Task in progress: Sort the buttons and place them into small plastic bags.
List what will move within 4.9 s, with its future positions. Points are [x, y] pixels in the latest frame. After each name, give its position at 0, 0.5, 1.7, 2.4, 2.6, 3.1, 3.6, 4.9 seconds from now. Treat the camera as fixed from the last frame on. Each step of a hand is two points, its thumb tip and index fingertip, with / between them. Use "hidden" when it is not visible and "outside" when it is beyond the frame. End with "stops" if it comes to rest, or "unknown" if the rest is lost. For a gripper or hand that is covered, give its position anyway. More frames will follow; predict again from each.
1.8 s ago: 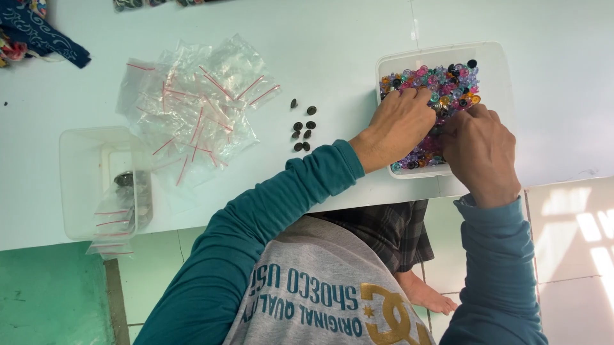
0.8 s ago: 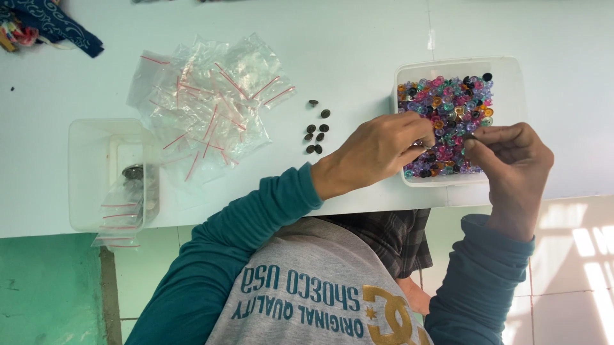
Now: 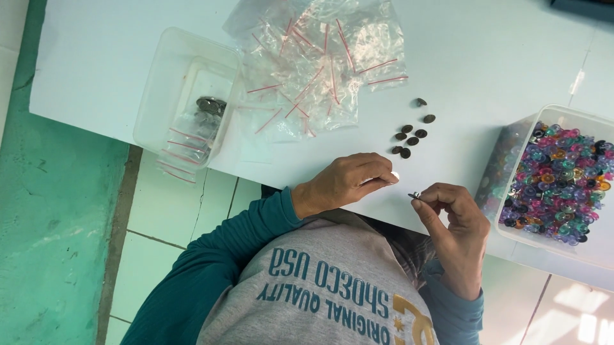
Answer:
small clear zip bag with red strip: [383, 65] [383, 65] [383, 65] [383, 65] [383, 65] [383, 65] [380, 60] [380, 189]
dark round metal button: [414, 196] [458, 245] [448, 240] [399, 168] [396, 166] [400, 162] stops
dark round metal button: hidden hidden [487, 175] [387, 165] stops
left hand: [391, 180]/[392, 180] [550, 217]/[557, 209] [500, 175]/[502, 178] [383, 164]/[385, 159] [380, 164]/[383, 156] [351, 152]/[354, 145] [348, 152]/[352, 146] [380, 188]/[367, 185]
right hand: [414, 198]/[422, 198] [467, 253]/[475, 255] [463, 251]/[469, 249] [401, 170]/[407, 171] [399, 169]/[405, 168] [390, 106]/[394, 91] [380, 78]/[379, 77] [370, 206]/[382, 191]

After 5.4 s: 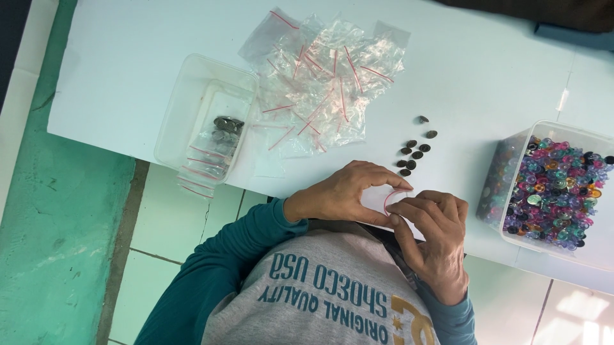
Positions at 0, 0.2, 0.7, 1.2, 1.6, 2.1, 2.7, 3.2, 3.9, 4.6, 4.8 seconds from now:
small clear zip bag with red strip: [390, 200] [393, 185] [438, 99] [430, 108] stops
dark round metal button: [422, 119] [422, 119] [436, 123] [452, 127] [455, 113] [433, 111] hidden hidden hidden hidden hidden
dark round metal button: [431, 134] [431, 134] [443, 134] [457, 134] [460, 114] hidden hidden hidden hidden hidden hidden
dark round metal button: [416, 155] [416, 155] [416, 155] [416, 155] [416, 155] [416, 155] [416, 155] [416, 155] [416, 155] [437, 146] [443, 143]
left hand: [396, 226]/[410, 191] [400, 210]/[415, 170] [452, 131]/[459, 71] [440, 133]/[448, 84] [438, 135]/[446, 90] [439, 136]/[447, 90] [436, 133]/[444, 85] stops
right hand: [395, 212]/[393, 209] [412, 207]/[410, 196] [430, 124]/[437, 123] [439, 122]/[440, 120] [454, 117]/[463, 106] [453, 110]/[461, 99] [420, 140]/[425, 133] [429, 135]/[433, 132] [451, 118]/[458, 109] [412, 150]/[418, 143] [404, 152]/[404, 144]

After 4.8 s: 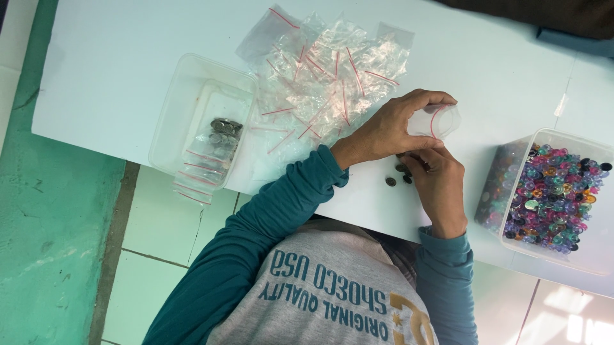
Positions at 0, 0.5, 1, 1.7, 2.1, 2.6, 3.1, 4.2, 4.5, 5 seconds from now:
small clear zip bag with red strip: [433, 121] [435, 124] [435, 126] [436, 123] [435, 124] [436, 126] [436, 129] [438, 129] [437, 134] [439, 137]
dark round metal button: [447, 151] [465, 145] [450, 133] hidden hidden hidden hidden hidden hidden hidden
dark round metal button: [411, 170] [411, 170] [411, 170] [411, 170] [432, 163] [462, 153] hidden hidden hidden hidden
dark round metal button: [390, 181] [390, 181] [390, 181] [390, 181] [390, 181] [390, 181] [390, 181] [441, 166] [458, 161] [445, 138]
left hand: [439, 146]/[451, 99] [441, 150]/[452, 105] [443, 153]/[455, 107] [442, 152]/[453, 105] [441, 150]/[453, 105] [443, 153]/[454, 108] [445, 156]/[457, 110] [442, 155]/[455, 110] [445, 160]/[457, 117] [447, 164]/[460, 121]
right hand: [407, 160]/[407, 152] [466, 151]/[474, 139] [458, 138]/[468, 125] [461, 154]/[464, 148] [405, 165]/[404, 157] [459, 157]/[467, 150] [458, 140]/[466, 130] [377, 193]/[376, 188] [455, 163]/[464, 157] [456, 145]/[463, 140]

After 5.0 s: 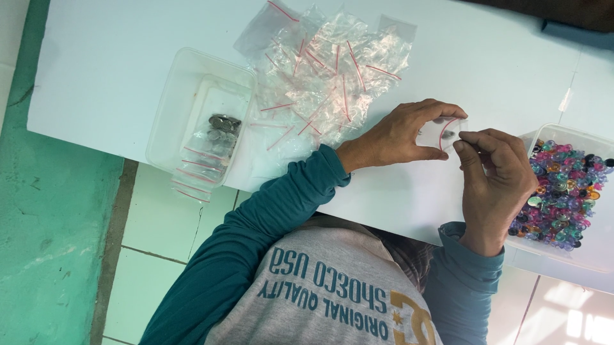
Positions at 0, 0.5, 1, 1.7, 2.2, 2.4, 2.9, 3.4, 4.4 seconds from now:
small clear zip bag with red strip: [441, 133] [442, 115] [450, 111] [478, 108] [470, 117] [467, 116] [457, 107] [462, 108] [468, 113]
left hand: [450, 161]/[464, 116] [442, 116]/[464, 101] [445, 114]/[461, 97] [448, 127]/[459, 95] [450, 123]/[454, 108] [446, 122]/[453, 111] [447, 107]/[446, 114] [445, 114]/[445, 116] [451, 127]/[454, 118]
right hand: [460, 141]/[467, 136] [486, 115]/[492, 105] [441, 116]/[442, 120] [465, 112]/[465, 123] [442, 122]/[451, 117] [456, 120]/[461, 120] [457, 119]/[459, 115] [461, 117]/[462, 114] [469, 123]/[476, 119]

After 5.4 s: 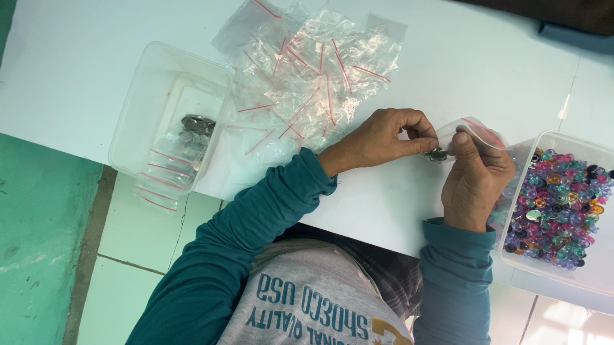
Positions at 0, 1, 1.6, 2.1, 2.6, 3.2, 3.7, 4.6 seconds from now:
small clear zip bag with red strip: [459, 140] [451, 133] [439, 130] [439, 129] [442, 137] [438, 136] [412, 122] [172, 92]
left hand: [434, 145]/[432, 145] [439, 144]/[440, 134] [434, 127]/[435, 122] [435, 126]/[434, 123] [439, 131]/[438, 131] [434, 127]/[434, 128] [373, 219]/[391, 219] [151, 160]/[144, 135]
right hand: [460, 135]/[467, 127] [461, 133]/[463, 136] [400, 137]/[406, 138] [422, 132]/[428, 126] [453, 135]/[453, 135] [428, 134]/[434, 134] [413, 139]/[421, 125] [131, 109]/[139, 102]

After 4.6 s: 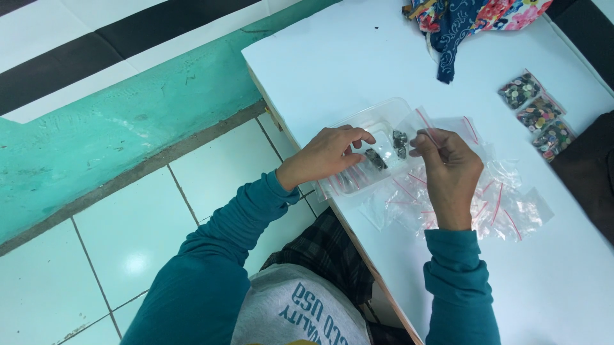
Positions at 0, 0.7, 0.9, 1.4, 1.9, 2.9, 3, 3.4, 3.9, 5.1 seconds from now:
small clear zip bag with red strip: [412, 134] [366, 162] [370, 155] stops
left hand: [362, 159]/[371, 142] [366, 136]/[370, 125] [382, 146]/[388, 124] outside outside outside outside outside outside outside
right hand: [418, 134]/[420, 132] [383, 176]/[385, 161] [419, 200]/[422, 180] outside outside outside outside outside outside outside

